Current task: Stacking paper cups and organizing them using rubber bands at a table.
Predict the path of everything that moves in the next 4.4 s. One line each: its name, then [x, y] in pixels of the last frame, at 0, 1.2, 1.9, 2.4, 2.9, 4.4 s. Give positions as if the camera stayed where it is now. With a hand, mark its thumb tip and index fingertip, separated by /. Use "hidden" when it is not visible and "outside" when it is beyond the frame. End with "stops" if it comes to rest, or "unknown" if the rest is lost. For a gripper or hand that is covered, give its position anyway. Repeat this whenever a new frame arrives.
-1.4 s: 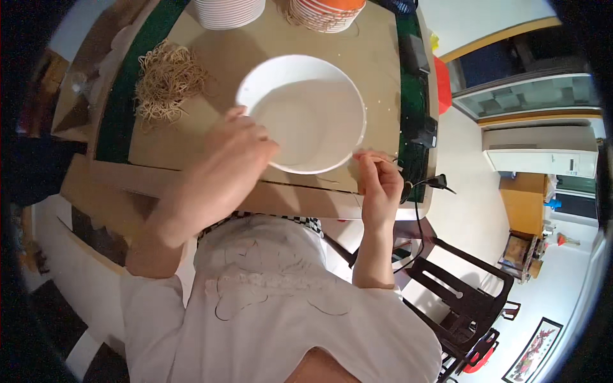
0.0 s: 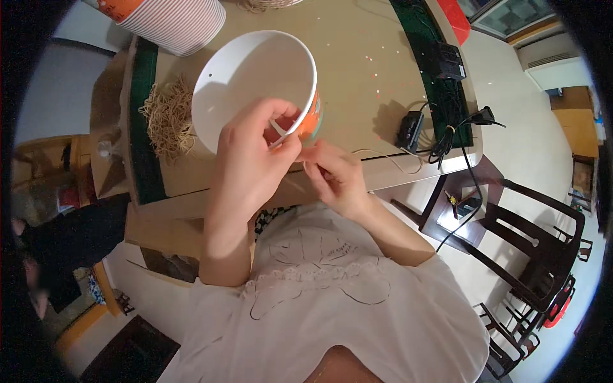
orange paper bucket with white interior: [259, 88] [260, 93] [260, 93] [271, 78] [265, 76] [250, 87]
piece of tan twine: [374, 155] [396, 158] [377, 178] [396, 159] [392, 156] [290, 188]
left hand: [291, 136]/[291, 115] [320, 169]/[314, 163] [324, 164]/[320, 173] [290, 114]/[298, 101] [295, 116]/[302, 103] [309, 120]/[296, 115]
right hand: [313, 154]/[303, 143] [338, 167]/[333, 152] [338, 176]/[336, 165] [324, 126]/[328, 123] [314, 122]/[321, 117] [326, 95]/[322, 88]

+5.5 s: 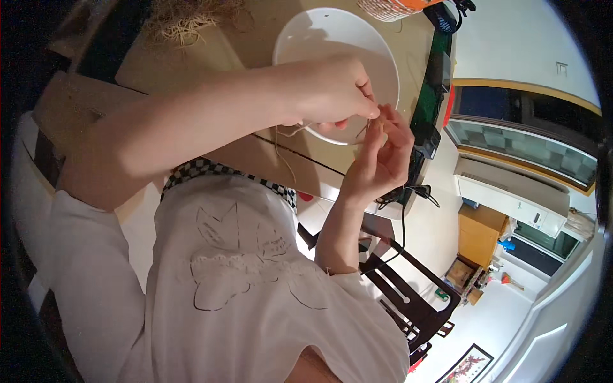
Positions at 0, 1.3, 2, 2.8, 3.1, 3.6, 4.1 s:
orange paper bucket with white interior: [336, 75] [340, 75] [338, 71] [341, 74] [342, 74] [346, 71] [350, 61]
piece of tan twine: [280, 139] [281, 142] [293, 163] [296, 166] [299, 173] [301, 178] [388, 144]
left hand: [376, 115]/[363, 117] [361, 126]/[354, 123] [360, 124]/[356, 123] [362, 106]/[354, 100] [365, 117]/[363, 106] [378, 111]/[371, 106] [378, 131]/[371, 128]
right hand: [374, 120]/[380, 117] [371, 140]/[381, 129] [359, 134]/[366, 136] [357, 132]/[362, 132] [358, 133]/[363, 135] [364, 131]/[373, 127] [371, 140]/[377, 132]

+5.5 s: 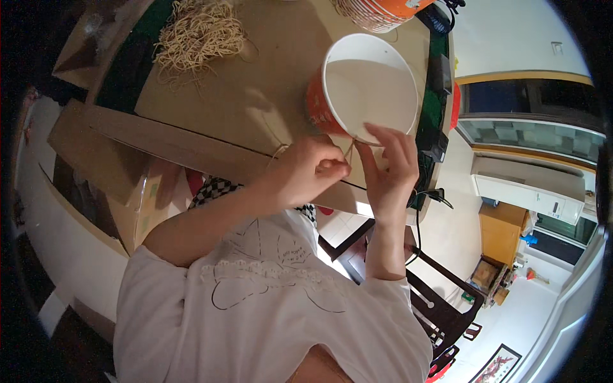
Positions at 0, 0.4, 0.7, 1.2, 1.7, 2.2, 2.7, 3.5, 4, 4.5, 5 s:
orange paper bucket with white interior: [363, 89] [364, 85] [363, 86] [341, 90] [376, 114] [336, 88] [324, 83] stops
piece of tan twine: [349, 153] [322, 164] [302, 171] [426, 179] [453, 171] [323, 161] [344, 147] [404, 185] [317, 119] [289, 54] [299, 72]
left hand: [341, 171]/[337, 167] [366, 145]/[389, 132] [298, 72]/[339, 65] [375, 154]/[373, 146] [323, 128]/[330, 126] [338, 143]/[347, 129] [336, 197]/[358, 176] [341, 169]/[370, 153] [395, 199]/[406, 184] [404, 160]/[393, 155] [360, 119]/[365, 114]
right hand: [365, 145]/[372, 131] [342, 214]/[337, 208] [407, 197]/[406, 188] [433, 226]/[412, 223] [472, 250]/[445, 243] [375, 257]/[367, 247] [467, 235]/[463, 208] [450, 223]/[461, 218] [403, 202]/[422, 193] [396, 174]/[403, 175] [389, 139]/[390, 135]

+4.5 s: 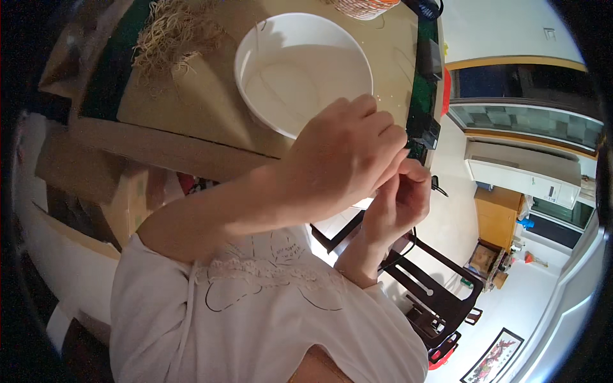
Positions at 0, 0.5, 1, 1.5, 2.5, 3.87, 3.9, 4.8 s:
piece of tan twine: [261, 48] [278, 65] [255, 61] [263, 76] stops
left hand: [392, 151]/[381, 147] [346, 110]/[350, 104] [335, 126]/[333, 124] [338, 132]/[336, 129] [342, 129]/[337, 128] [356, 130]/[350, 116] [351, 127]/[347, 113] [343, 124]/[343, 116]
right hand: [385, 165]/[393, 166] [377, 129]/[378, 125] [359, 138]/[358, 133] [358, 135]/[358, 132] [362, 139]/[362, 137] [364, 143]/[370, 143] [363, 141]/[368, 142] [365, 134]/[370, 125]

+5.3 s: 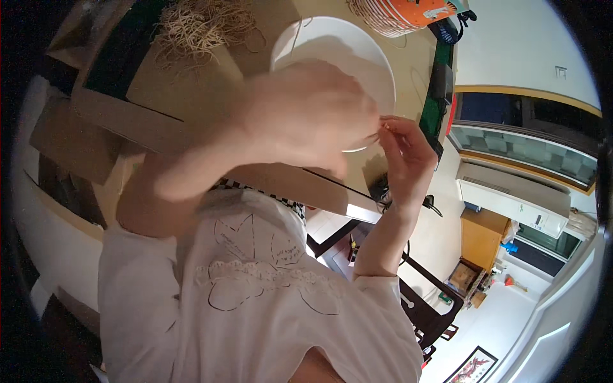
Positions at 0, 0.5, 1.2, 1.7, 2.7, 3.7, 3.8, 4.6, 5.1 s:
piece of tan twine: [292, 50] [360, 139] [300, 72] [309, 80] [303, 77] [299, 78] [295, 79] [300, 83] [302, 85]
left hand: [342, 147]/[342, 124] [342, 140]/[363, 122] [359, 136]/[358, 118] [371, 131]/[367, 122] [366, 139]/[361, 135] [382, 130]/[370, 131] [378, 132]/[370, 129] [370, 148]/[369, 138] [371, 142]/[370, 132]
right hand: [379, 131]/[383, 122] [374, 138]/[377, 132] [373, 140]/[375, 132] [377, 142]/[379, 134] [387, 133]/[384, 127] [373, 145]/[385, 131] [373, 145]/[384, 131] [382, 142]/[386, 139] [382, 143]/[386, 139]

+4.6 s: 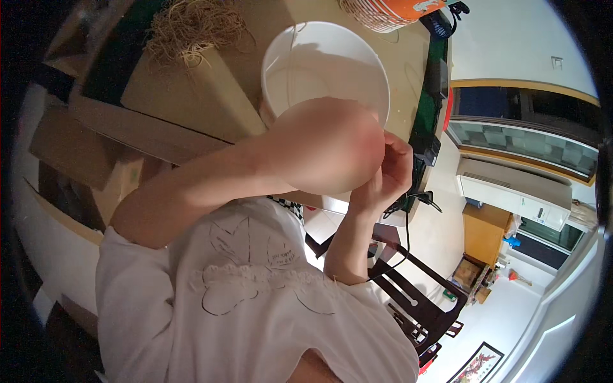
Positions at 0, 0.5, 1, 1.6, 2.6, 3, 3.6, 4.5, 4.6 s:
orange paper bucket with white interior: [326, 84] [325, 84] [326, 81] [323, 96] [322, 91] [317, 90] [322, 98] [325, 139] [323, 147]
piece of tan twine: [289, 81] [291, 83] [289, 75] [274, 78] [379, 137] [290, 85] [322, 66] [347, 82] [354, 89]
left hand: [362, 144]/[361, 134] [363, 138]/[361, 128] [363, 124]/[360, 116] [367, 119]/[362, 114] [379, 133]/[369, 124] [390, 131]/[385, 124] [423, 117]/[420, 123] [310, 61]/[308, 66] [308, 71]/[309, 74]
right hand: [375, 138]/[380, 134] [376, 139]/[379, 135] [362, 137]/[380, 131] [369, 130]/[373, 129] [385, 139]/[395, 132] [375, 147]/[387, 139] [371, 157]/[377, 156] [402, 110]/[398, 105] [394, 111]/[389, 106]

